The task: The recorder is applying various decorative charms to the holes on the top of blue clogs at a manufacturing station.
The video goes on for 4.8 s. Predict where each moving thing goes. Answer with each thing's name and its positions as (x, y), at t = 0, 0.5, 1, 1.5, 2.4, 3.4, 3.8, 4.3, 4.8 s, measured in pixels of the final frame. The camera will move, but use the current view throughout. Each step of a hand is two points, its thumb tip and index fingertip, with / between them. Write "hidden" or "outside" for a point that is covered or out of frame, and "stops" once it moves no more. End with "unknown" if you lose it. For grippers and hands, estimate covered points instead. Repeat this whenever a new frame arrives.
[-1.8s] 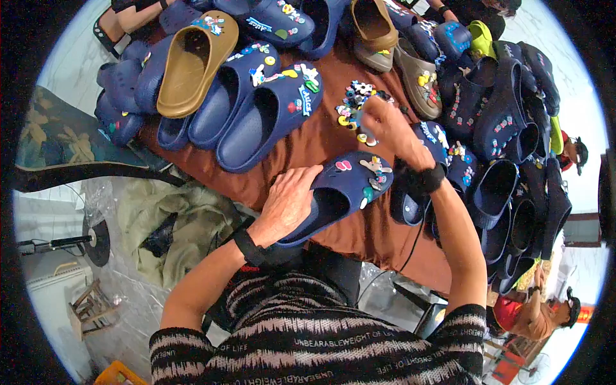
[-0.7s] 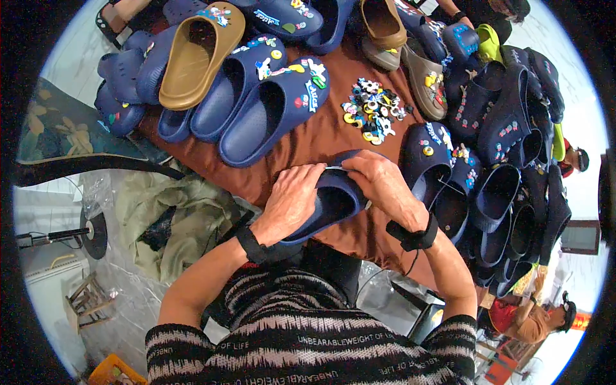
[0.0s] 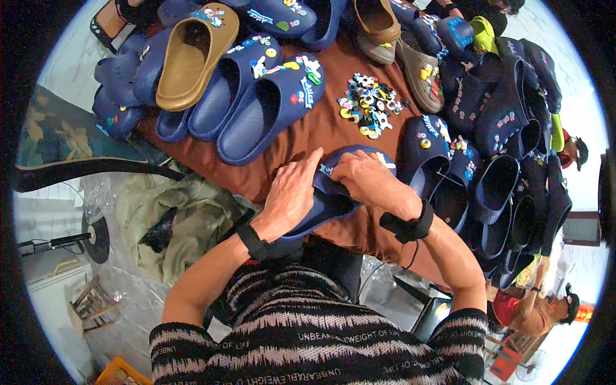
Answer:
navy clog with rabbit and pink charms: (325, 195) (326, 194) (329, 193) (327, 195) (327, 197) (323, 199) (325, 204) (328, 201) (336, 203)
light blue Alice banner charm: (328, 170) (333, 163) (338, 162) (333, 161) (332, 171) (324, 165) (324, 171) (348, 160) (374, 174)
left hand: (306, 183)/(317, 148) (314, 184)/(321, 154) (316, 184)/(322, 164) (317, 185)/(322, 168) (316, 183)/(326, 162) (315, 178)/(319, 153) (308, 174)/(309, 155) (316, 177)/(316, 158) (328, 171)/(325, 162)
right hand: (350, 179)/(335, 176) (348, 171)/(340, 160) (353, 168)/(348, 161) (348, 168)/(342, 162) (347, 179)/(335, 173) (340, 176)/(336, 169) (338, 175)/(335, 168) (357, 169)/(358, 166) (376, 183)/(377, 180)

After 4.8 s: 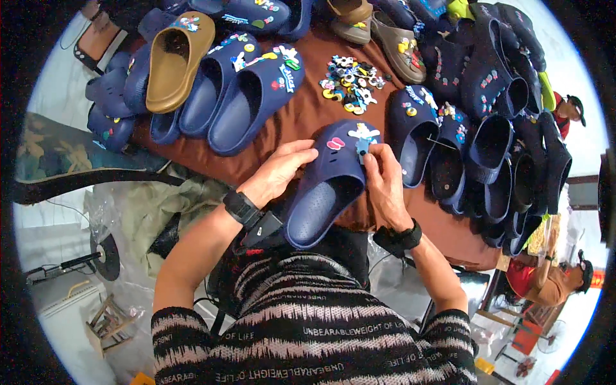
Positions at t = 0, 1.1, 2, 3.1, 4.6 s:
navy clog with rabbit and pink charms: (330, 181) (311, 168) (314, 180) (321, 176) (322, 175)
light blue Alice banner charm: (363, 147) (311, 146) (309, 165) (315, 163) (314, 162)
left hand: (317, 150)/(315, 144) (295, 132)/(298, 119) (290, 139)/(295, 128) (314, 149)/(301, 134) (308, 147)/(301, 138)
right hand: (366, 156)/(367, 153) (328, 163)/(324, 149) (327, 173)/(314, 163) (359, 104)/(360, 100) (356, 93)/(354, 96)

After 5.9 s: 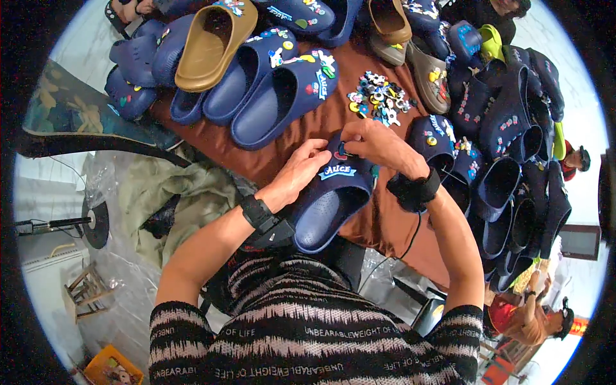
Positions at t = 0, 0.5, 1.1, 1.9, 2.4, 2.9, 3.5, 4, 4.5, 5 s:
navy clog with rabbit and pink charms: (335, 193) (336, 193) (338, 193) (346, 195) (347, 194) (342, 200) stops
light blue Alice banner charm: (338, 171) (338, 174) (339, 177) (351, 185) (347, 182) (338, 190) (340, 195) (344, 190) stops
small dark charm: (344, 150) (345, 154) (350, 161) (357, 170) (357, 171) hidden hidden (347, 179) stops
right hand: (346, 149)/(346, 142) (347, 155)/(343, 152) (343, 164)/(340, 159) (377, 186)/(357, 171) (377, 188)/(364, 169) (364, 189)/(345, 174) (362, 193)/(344, 181) (377, 170)/(364, 159) (374, 181)/(359, 169) (362, 173)/(358, 166)

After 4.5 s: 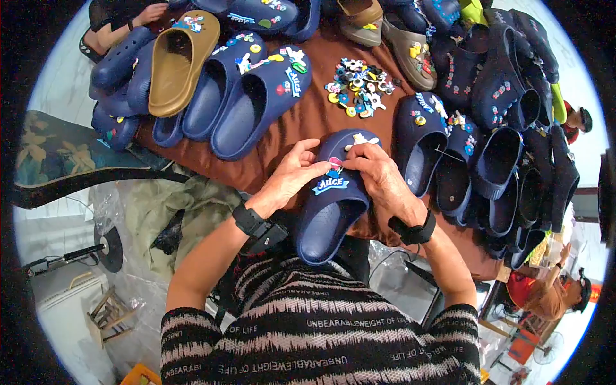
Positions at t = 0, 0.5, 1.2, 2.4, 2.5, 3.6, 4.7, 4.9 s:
navy clog with rabbit and pink charms: (334, 195) (334, 197) (337, 196) (337, 197) (337, 197) (337, 195) (281, 85) (236, 64)
light blue Alice banner charm: (331, 184) (330, 182) (329, 185) (331, 186) (331, 185) (327, 184) (277, 41) (268, 18)
left hand: (329, 165)/(318, 143) (328, 165)/(320, 143) (331, 168)/(323, 145) (332, 172)/(324, 143) (332, 171)/(325, 143) (338, 166)/(321, 141) (283, 167)/(286, 160) (281, 169)/(286, 160)
right hand: (363, 171)/(344, 163) (349, 166)/(344, 159) (346, 164)/(343, 157) (355, 163)/(342, 156) (354, 168)/(339, 162) (401, 158)/(393, 148) (313, 80)/(324, 57) (251, 73)/(265, 68)

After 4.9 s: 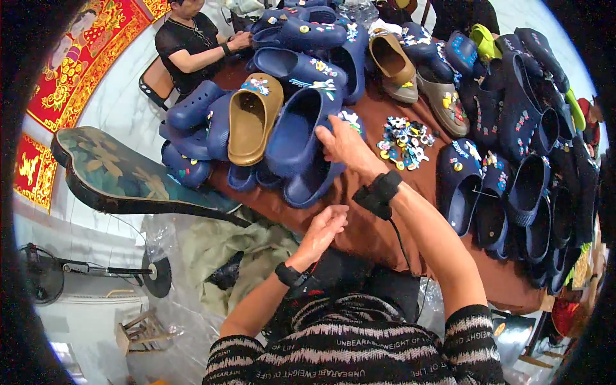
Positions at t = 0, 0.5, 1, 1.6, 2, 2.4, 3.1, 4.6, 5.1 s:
navy clog with blue flower charm: (528, 188) (528, 188) (528, 188) (536, 196) (510, 226) (412, 223) (388, 218) (401, 220) (401, 220)
navy clog with yellow button charm: (460, 185) (460, 185) (460, 185) (460, 185) (460, 185) (460, 185) (451, 183) (514, 208) (510, 210)
left hand: (343, 216)/(347, 209) (350, 214)/(353, 208) (374, 220)/(376, 216) (376, 219)/(382, 217) (378, 218)/(382, 216) (389, 225)/(384, 204) (376, 228)/(366, 198) (447, 169)/(456, 157) (425, 154)/(428, 143)
right hand: (317, 134)/(326, 129) (348, 182)/(347, 172) (492, 233)/(495, 226) (545, 207)/(545, 199) (508, 274)/(522, 247) (416, 273)/(432, 240) (455, 204)/(458, 208) (496, 244)/(489, 243) (510, 236)/(502, 235)

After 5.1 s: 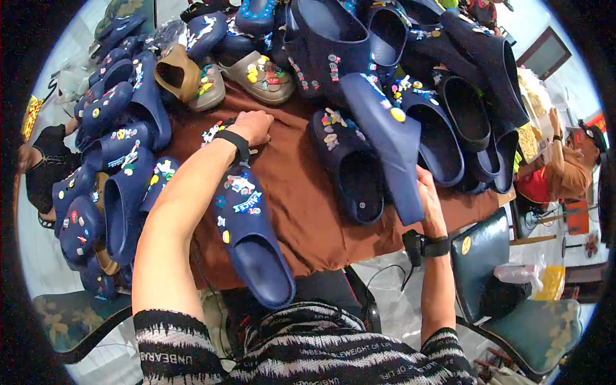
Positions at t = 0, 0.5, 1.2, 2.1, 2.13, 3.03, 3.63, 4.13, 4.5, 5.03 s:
navy clog with blue flower charm: (252, 234) (252, 234) (252, 234) (252, 234) (252, 234) (252, 234) (252, 236) (244, 250) (253, 247) (248, 251)
navy clog with yellow button charm: (387, 144) (391, 152) (387, 138) (376, 142) (372, 141) (367, 143) (363, 150) stops
navy clog with rows of red charms: (329, 43) (329, 43) (306, 83) (300, 10) (296, 10) (255, 38) stops
small round blue charm: (261, 125) (259, 139) hidden (260, 138) stops
left hand: (264, 140)/(264, 126) (253, 150)/(254, 133) (299, 86)/(279, 70) outside outside (211, 118)/(215, 98) (247, 258)/(220, 232) (233, 263)/(214, 234) (237, 246)/(228, 218) (233, 247)/(226, 221)
right hand: (403, 171)/(394, 175) (423, 172)/(417, 169) (411, 154)/(420, 136) (393, 180)/(396, 177) (389, 181)/(395, 177) (393, 180)/(403, 162) (277, 223)/(276, 214) (242, 220)/(254, 197) (253, 197)/(252, 186) (242, 199)/(243, 192)

